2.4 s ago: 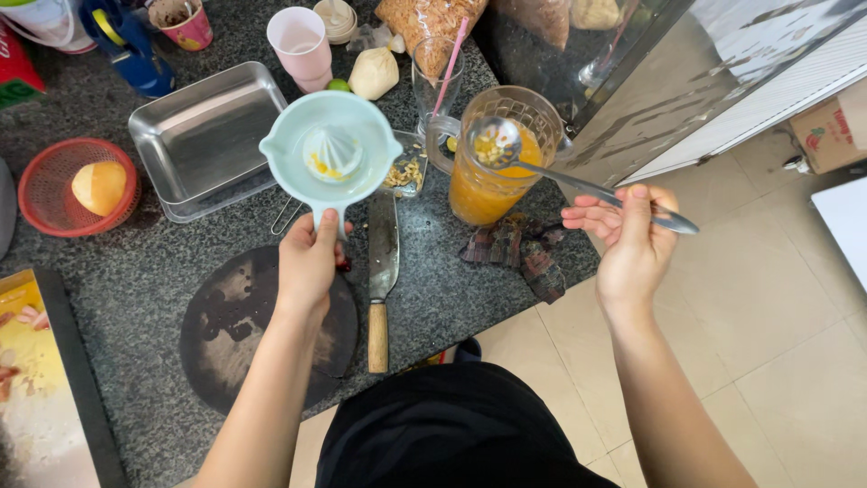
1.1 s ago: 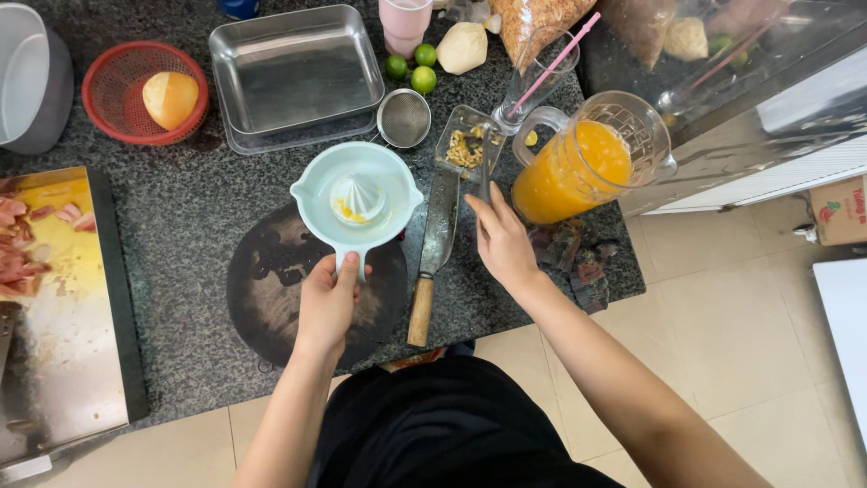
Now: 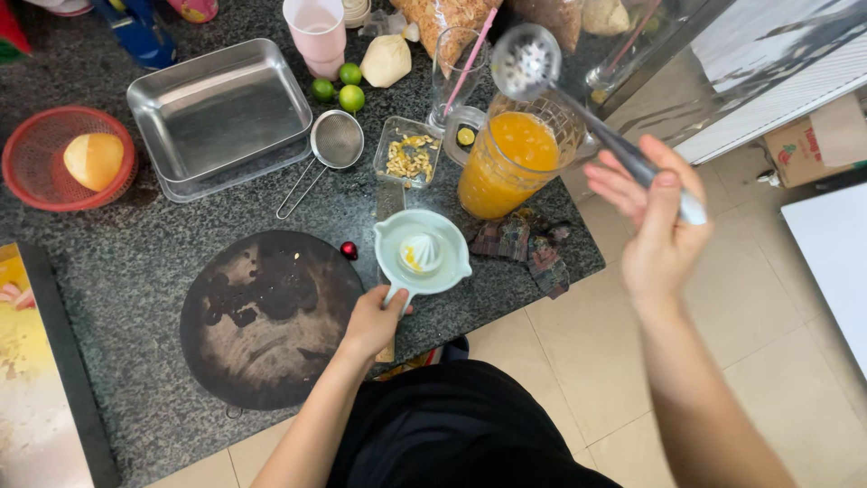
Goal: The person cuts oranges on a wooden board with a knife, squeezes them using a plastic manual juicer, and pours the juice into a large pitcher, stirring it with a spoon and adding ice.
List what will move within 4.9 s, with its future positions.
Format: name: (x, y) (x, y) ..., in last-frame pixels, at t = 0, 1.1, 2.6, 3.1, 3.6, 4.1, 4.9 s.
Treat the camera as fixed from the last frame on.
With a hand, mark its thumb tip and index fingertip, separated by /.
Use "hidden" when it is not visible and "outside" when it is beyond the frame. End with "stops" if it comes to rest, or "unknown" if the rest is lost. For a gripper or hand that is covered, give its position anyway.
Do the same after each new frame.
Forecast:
light blue plastic juicer: (421, 252) (443, 252) stops
metal slotted spoon: (593, 125) (531, 138) (528, 136) (532, 148) (541, 144) (547, 128) (550, 156)
left hand: (405, 291)/(407, 297) (335, 258)/(326, 244) (337, 256)/(327, 242) stops
right hand: (670, 175)/(648, 140) (544, 137)/(541, 127) (532, 119)/(528, 120) (539, 134)/(534, 132) (550, 143)/(547, 140) (572, 102)/(570, 98) (467, 21)/(470, 14)

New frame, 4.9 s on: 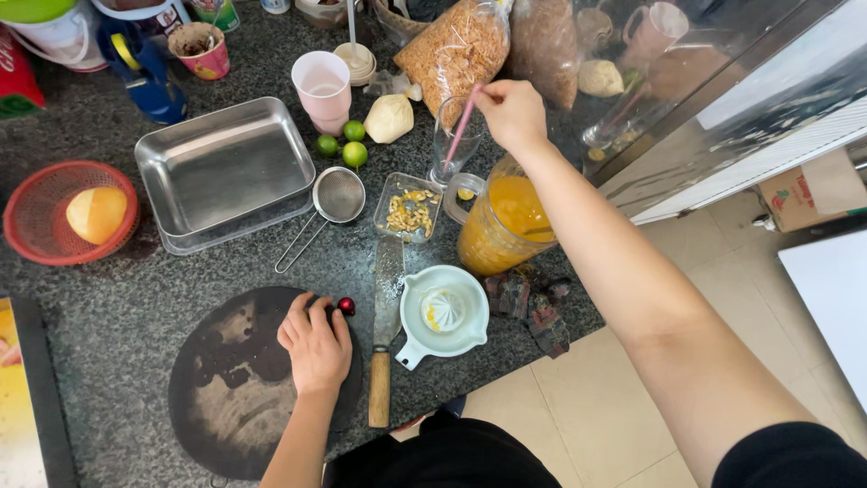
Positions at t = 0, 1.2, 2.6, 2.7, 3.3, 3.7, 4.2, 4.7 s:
pink straw: (462, 125) (580, 209) (533, 270) (534, 272) (593, 232) (642, 173) (626, 71) (461, 137)
left hand: (339, 314)/(328, 300) (406, 287)/(397, 269) (426, 248)/(418, 233) (425, 248)/(417, 233) (426, 260)/(417, 243) (436, 272)/(423, 252) (425, 294)/(412, 271) (407, 311)/(394, 287)
right hand: (475, 95)/(478, 88) (629, 271)/(616, 246) (529, 270)/(537, 257) (528, 269)/(536, 255) (550, 224)/(549, 208) (636, 176)/(640, 168) (607, 75)/(612, 60) (536, 80)/(545, 54)

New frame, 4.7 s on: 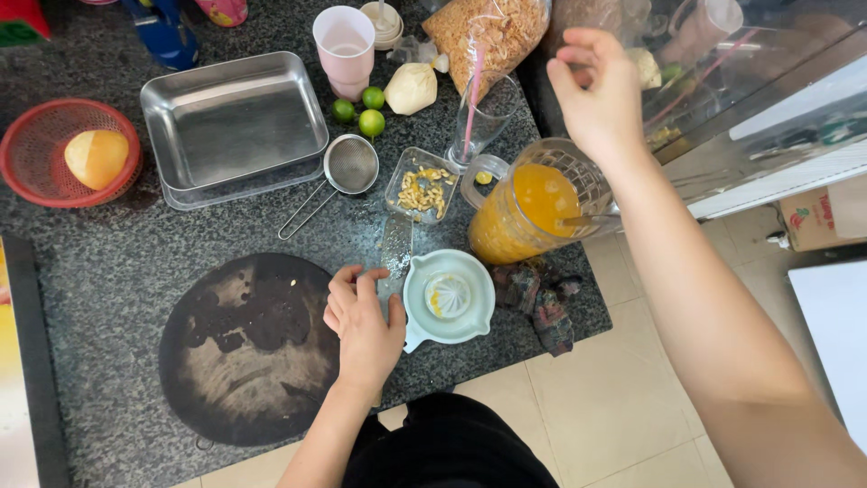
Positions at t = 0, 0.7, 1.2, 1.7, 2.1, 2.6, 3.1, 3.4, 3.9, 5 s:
metal slotted spoon: (580, 221) (583, 206) (561, 195) (564, 207) (562, 208) (557, 200) (625, 215) stops
left hand: (395, 302)/(383, 275) (363, 310)/(354, 287) (348, 311)/(349, 296) (349, 312)/(348, 297) (348, 312)/(347, 298) (349, 312)/(348, 297) (350, 313)/(348, 297) (364, 333)/(351, 300) (363, 340)/(356, 303) (543, 190)/(532, 167)
right hand: (556, 64)/(568, 35) (604, 196)/(616, 197) (575, 175)/(565, 180) (575, 186)/(566, 188) (571, 188)/(562, 191) (570, 188)/(563, 192) (585, 210)/(622, 179) (570, 249)/(609, 227) (566, 327)/(581, 317) (670, 286)/(647, 283)

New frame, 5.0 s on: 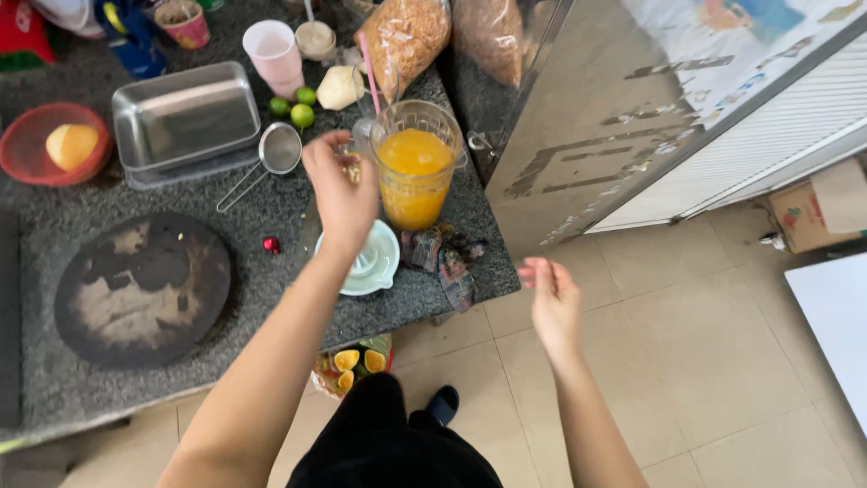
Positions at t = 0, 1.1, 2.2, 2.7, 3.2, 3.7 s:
light blue plastic juicer: (366, 260) (366, 270) (292, 211) (347, 136) (430, 153) (430, 144)
pink straw: (370, 75) (370, 75) (370, 75) (410, 37) (450, 50) (479, 52)
tall clear drinking glass: (375, 102) (375, 102) (387, 111) (425, 73) (463, 63) (487, 53)
left hand: (364, 160)/(344, 137) (345, 281)/(319, 277) (265, 235)/(259, 249) (323, 151)/(309, 154) (405, 149)/(392, 148) (392, 146)/(381, 149)
right hand: (542, 265)/(528, 265) (468, 99)/(468, 87) (382, 132)/(395, 66) (418, 95)/(449, 40) (456, 84)/(504, 27) (480, 83)/(542, 26)

